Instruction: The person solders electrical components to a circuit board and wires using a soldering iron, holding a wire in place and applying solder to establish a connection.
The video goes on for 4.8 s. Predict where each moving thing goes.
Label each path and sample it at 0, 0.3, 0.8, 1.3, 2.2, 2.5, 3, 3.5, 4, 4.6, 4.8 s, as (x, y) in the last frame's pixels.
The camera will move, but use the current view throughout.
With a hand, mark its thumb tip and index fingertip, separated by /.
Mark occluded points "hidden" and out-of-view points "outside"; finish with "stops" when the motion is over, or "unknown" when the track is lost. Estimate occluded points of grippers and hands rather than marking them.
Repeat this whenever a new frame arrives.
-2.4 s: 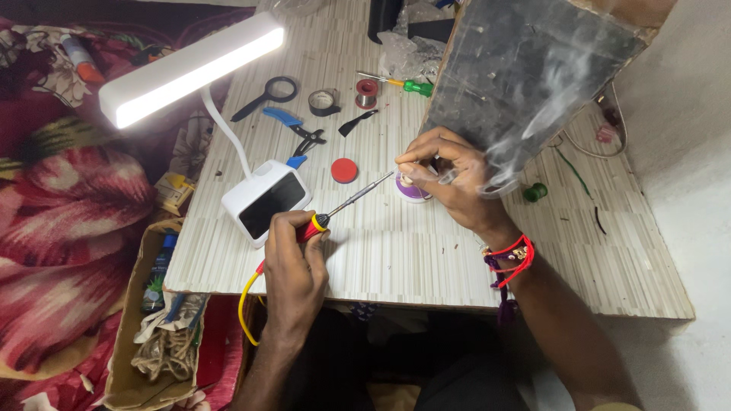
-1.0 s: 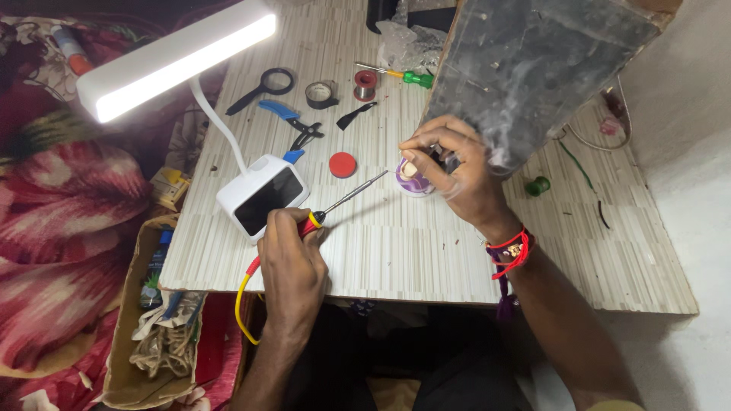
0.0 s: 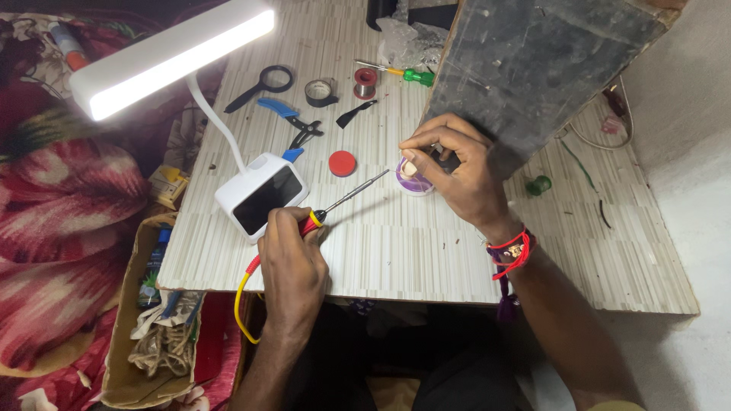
red and yellow soldering iron: (316, 218) (317, 219) (319, 219) (322, 221) (320, 218) (323, 215) (343, 137) (368, 92) (376, 80) (380, 98) (384, 118)
short piece of solder wire: hidden hidden hidden hidden (438, 119) (467, 95) (462, 89) (463, 77) (481, 109) (478, 123) (473, 125)
left hand: (315, 232)/(307, 219) (317, 231)/(308, 219) (320, 231)/(310, 218) (321, 234)/(311, 219) (321, 232)/(310, 213) (323, 227)/(312, 209) (349, 143)/(336, 135) (379, 99)/(359, 89) (384, 89)/(368, 70) (387, 106)/(374, 87) (390, 124)/(380, 104)
right hand: (407, 156)/(405, 148) (406, 156)/(405, 149) (404, 157)/(403, 150) (403, 155)/(406, 148) (445, 128)/(448, 121) (477, 100)/(478, 96) (474, 90)/(472, 86) (473, 85)/(471, 81) (492, 115)/(492, 109) (487, 128)/(489, 123) (484, 132)/(485, 124)

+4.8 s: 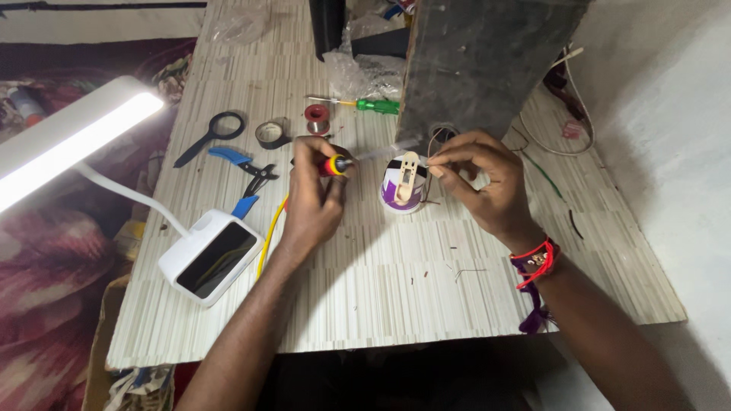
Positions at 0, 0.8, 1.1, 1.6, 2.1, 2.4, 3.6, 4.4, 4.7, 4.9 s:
red and yellow soldering iron: (336, 166) (341, 172) (338, 175) (335, 179) (335, 177) (334, 179) (336, 178) (326, 181) stops
short piece of solder wire: (425, 166) (433, 166) (426, 160) (417, 185) (416, 183) (416, 184) (415, 184) hidden hidden hidden
left hand: (343, 170)/(329, 152) (333, 184)/(334, 164) (335, 186)/(330, 166) (329, 187)/(327, 169) (329, 186)/(327, 170) (326, 188)/(327, 171) (327, 189)/(328, 171) (314, 189)/(322, 174) stops
right hand: (437, 172)/(436, 164) (441, 170)/(447, 162) (440, 169)/(441, 163) (425, 187)/(431, 180) (424, 189)/(430, 183) (425, 189)/(428, 184) (423, 190)/(426, 185) (424, 187)/(418, 171) (413, 216)/(412, 179) (422, 202)/(418, 177)

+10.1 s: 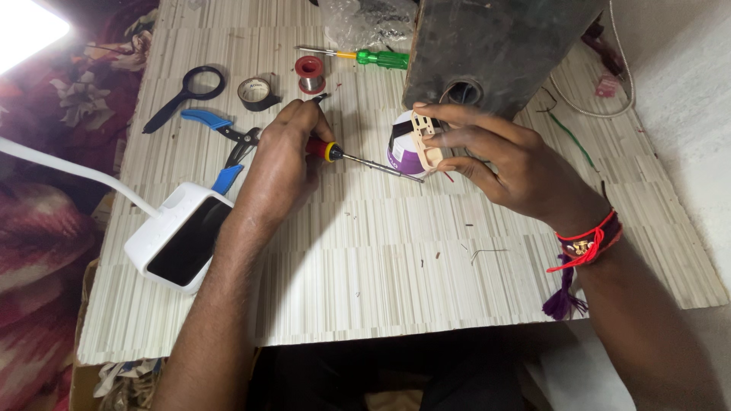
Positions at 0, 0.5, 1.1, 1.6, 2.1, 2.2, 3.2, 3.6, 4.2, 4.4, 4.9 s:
white gooseneck desk lamp: (71, 168) (71, 168) (81, 175) (96, 75) outside outside outside outside stops
left hand: (318, 159)/(327, 141) (315, 157)/(319, 142) (321, 140)/(327, 122) (315, 159)/(309, 144) (308, 156)/(309, 143) (308, 159)/(312, 145) (301, 159)/(309, 145) (307, 164)/(312, 149) stops
right hand: (440, 172)/(434, 149) (448, 165)/(439, 139) (53, 154)/outside outside unknown

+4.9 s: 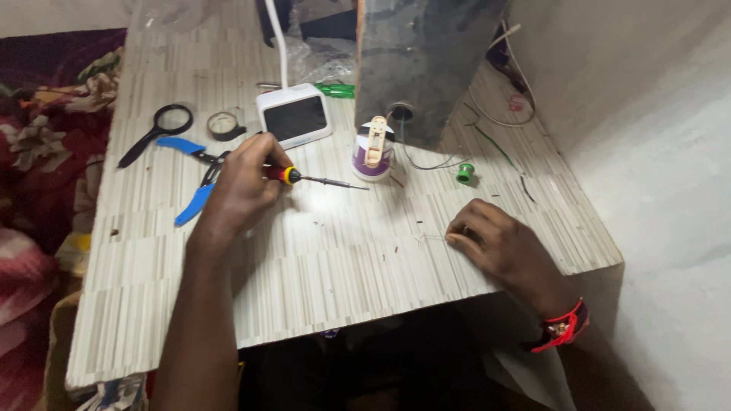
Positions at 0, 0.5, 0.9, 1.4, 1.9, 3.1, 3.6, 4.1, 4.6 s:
red and yellow soldering iron: (289, 176) (281, 167) (248, 167) (112, 90) (269, 160) (276, 161) stops
thin bent piece of solder wire: (434, 237) (393, 135) (389, 140) (392, 139) (389, 147) (387, 159) stops
left hand: (277, 181)/(280, 167) (271, 177)/(277, 162) (237, 176)/(254, 158) (91, 95)/(119, 79) (259, 167)/(267, 147) (267, 167)/(267, 150) stops
right hand: (448, 239)/(454, 234) (397, 141)/(405, 132) (397, 147)/(405, 139) (398, 146)/(407, 137) (396, 158)/(404, 149) (391, 160)/(402, 152) (392, 160)/(405, 155) stops

